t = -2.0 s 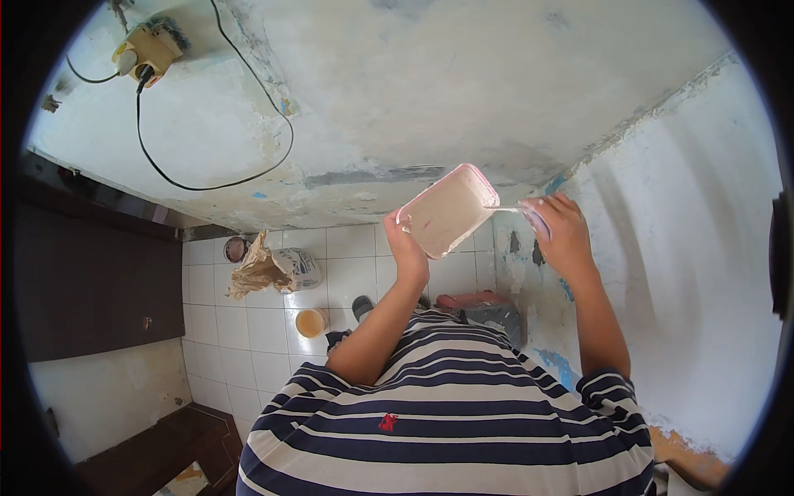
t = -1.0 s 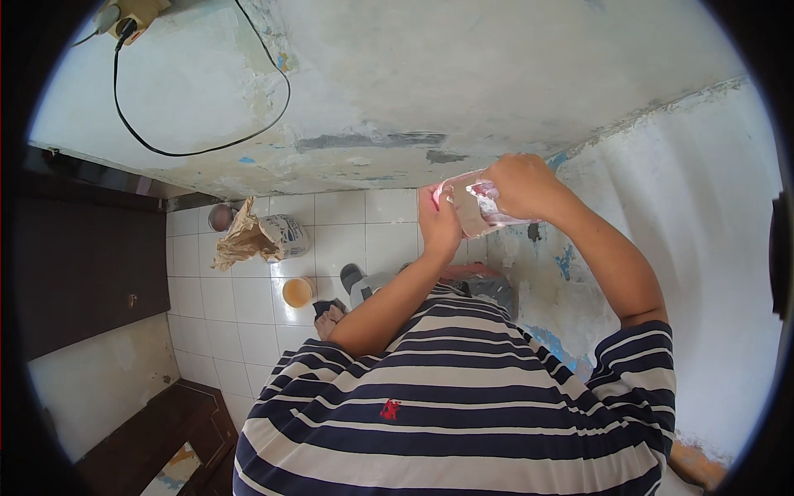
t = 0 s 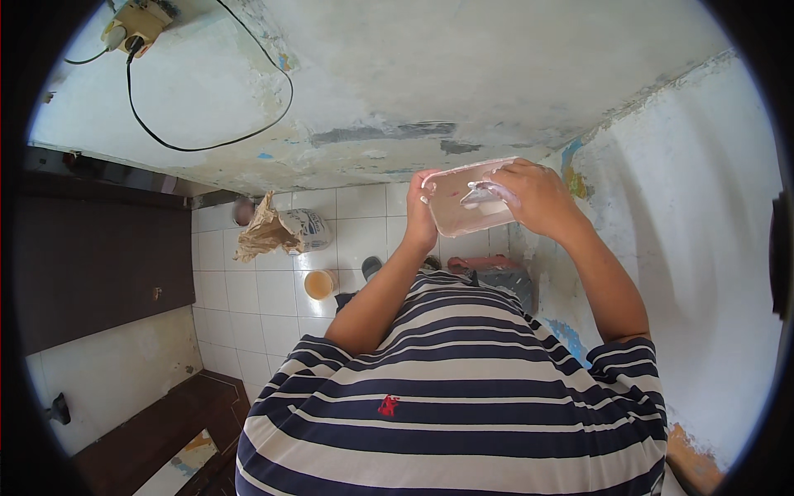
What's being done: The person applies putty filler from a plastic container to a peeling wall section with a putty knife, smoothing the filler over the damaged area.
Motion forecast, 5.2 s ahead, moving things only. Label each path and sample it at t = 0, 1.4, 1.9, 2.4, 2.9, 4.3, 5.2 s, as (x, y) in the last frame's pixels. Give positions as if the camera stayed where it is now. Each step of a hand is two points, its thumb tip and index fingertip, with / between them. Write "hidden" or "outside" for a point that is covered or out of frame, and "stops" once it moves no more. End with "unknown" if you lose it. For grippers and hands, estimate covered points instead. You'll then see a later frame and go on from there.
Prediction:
pink plastic putty container: (465, 202) (453, 202) (454, 198) (440, 186) (413, 184) (363, 168) (312, 191)
wide putty knife: (484, 193) (478, 207) (498, 172) (482, 178) (471, 172) (449, 157) (448, 140)
left hand: (429, 181)/(439, 174) (429, 183)/(442, 183) (409, 179)/(425, 177) (391, 172)/(411, 168) (372, 174)/(393, 166) (330, 168)/(347, 162) (280, 192)/(296, 181)
right hand: (502, 192)/(489, 180) (491, 198)/(480, 182) (518, 172)/(513, 160) (503, 185)/(500, 175) (497, 185)/(500, 167) (446, 175)/(452, 166) (432, 144)/(456, 139)

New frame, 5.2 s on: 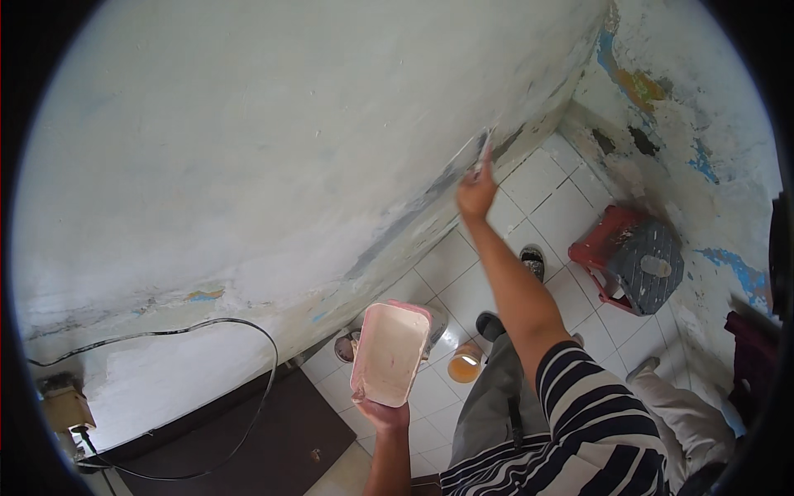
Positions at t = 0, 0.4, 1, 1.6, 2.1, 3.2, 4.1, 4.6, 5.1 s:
pink plastic putty container: (391, 353) (383, 363) (385, 359) (382, 358) (376, 360) (375, 366) (381, 368) (373, 368) (375, 367)
wide putty knife: (484, 154) (498, 167) (494, 144) (461, 166) (500, 137) (517, 147) (471, 160) (454, 245) (397, 232)
left hand: (358, 390)/(366, 350) (351, 400)/(356, 358) (349, 400)/(356, 357) (345, 399)/(356, 358) (342, 400)/(349, 360) (343, 405)/(348, 367) (350, 406)/(355, 366) (339, 407)/(345, 369) (341, 407)/(349, 368)
right hand: (472, 173)/(490, 145) (485, 193)/(505, 167) (484, 170)/(509, 146) (440, 190)/(467, 160) (486, 160)/(511, 137) (500, 173)/(525, 148) (457, 179)/(478, 152) (443, 263)/(458, 233) (390, 263)/(402, 233)

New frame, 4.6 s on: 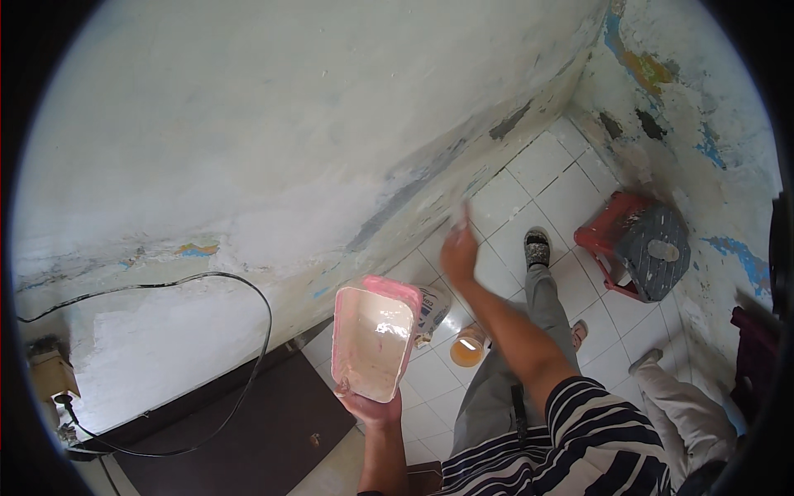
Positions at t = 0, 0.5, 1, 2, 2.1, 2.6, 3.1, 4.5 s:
pink plastic putty container: (376, 340) (378, 339) (379, 333) (377, 342) (378, 343) (372, 344) (369, 351) (400, 333)
wide putty knife: (464, 216) (405, 199) (531, 108) (503, 142) (501, 124) (484, 191) (415, 237) (513, 118)
left hand: (339, 380)/(346, 341) (341, 381)/(350, 340) (341, 374)/(350, 334) (344, 383)/(349, 342) (344, 384)/(351, 343) (339, 385)/(347, 345) (337, 392)/(345, 352) (356, 375)/(370, 329)
right hand: (452, 234)/(468, 204) (397, 232)/(410, 199) (512, 136)/(536, 113) (488, 164)/(512, 143) (486, 149)/(507, 125) (478, 201)/(497, 174) (419, 256)/(423, 222) (512, 139)/(516, 115)

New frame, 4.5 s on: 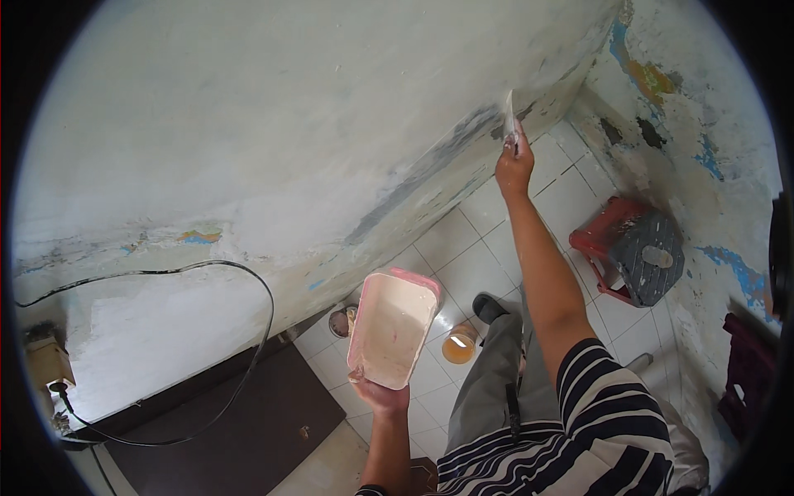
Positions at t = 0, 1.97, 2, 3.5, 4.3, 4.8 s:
pink plastic putty container: (393, 329) (387, 336) (386, 336) (456, 244) (482, 205) (542, 192)
wide putty knife: (510, 122) (392, 231) (406, 223) (484, 256) (600, 225) (593, 120)
left hand: (350, 368)/(363, 324) (344, 372)/(359, 332) (344, 372)/(358, 332) (397, 290)/(417, 249) (415, 252)/(433, 219) (471, 231)/(481, 214)
right hand: (508, 142)/(513, 119) (426, 245)/(415, 222) (430, 248)/(418, 225) (514, 301)/(490, 289) (633, 280)/(609, 256) (650, 119)/(586, 109)

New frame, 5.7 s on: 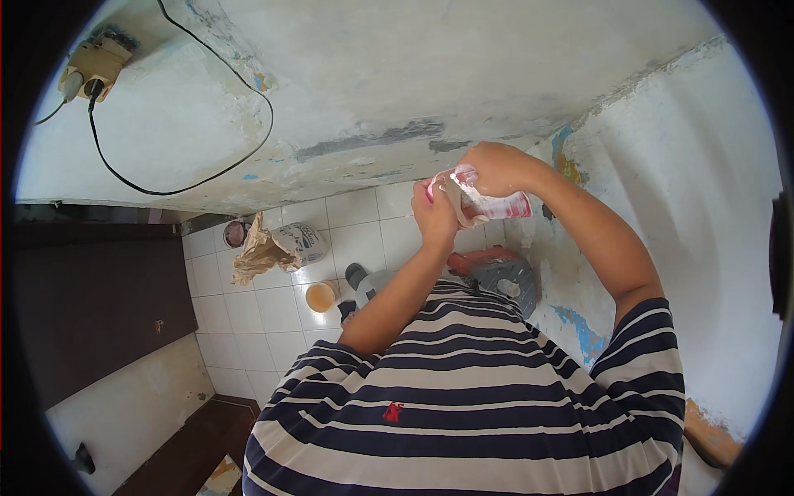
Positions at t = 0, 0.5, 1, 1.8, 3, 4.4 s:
pink plastic putty container: (454, 198) (435, 196) (397, 186) (321, 214) (302, 209) (290, 204)
wide putty knife: (490, 202) (480, 200) (455, 188) (437, 151) (426, 139) (436, 153)
left hand: (437, 181)/(440, 185) (413, 184)/(418, 186) (355, 182)/(369, 180) (285, 211)/(300, 203) (268, 210)/(285, 196) (256, 210)/(272, 191)
right hand: (481, 182)/(476, 182) (480, 177)/(463, 173) (480, 191)/(469, 177) (428, 158)/(441, 151) (408, 143)/(430, 137) (418, 161)/(440, 156)

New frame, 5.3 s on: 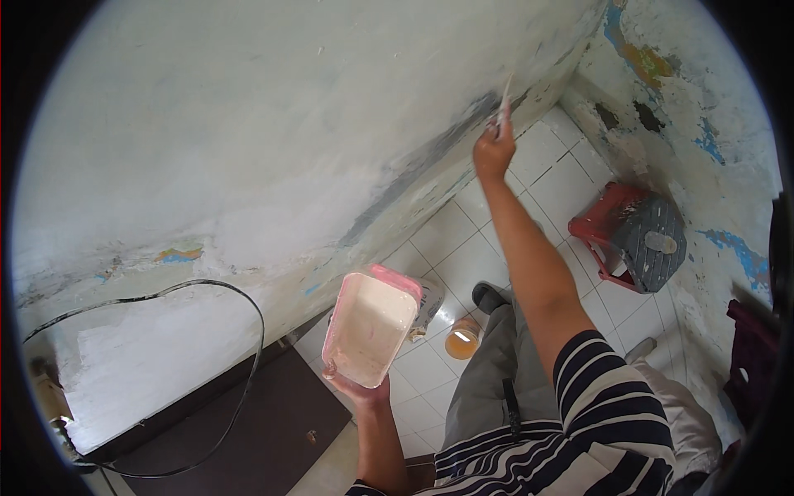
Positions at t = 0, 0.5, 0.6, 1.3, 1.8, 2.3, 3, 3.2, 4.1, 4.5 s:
wide putty knife: (504, 102) (493, 148) (491, 118) (453, 155) (505, 101) (482, 116) (470, 121) (419, 214) (504, 118) (422, 225)
right hand: (490, 126)/(508, 99) (481, 171)/(504, 145) (475, 147)/(498, 120) (442, 172)/(458, 147) (489, 131)/(507, 103) (469, 148)/(491, 117) (459, 139)/(476, 112) (427, 234)/(432, 204) (487, 149)/(507, 119) (418, 246)/(423, 213)

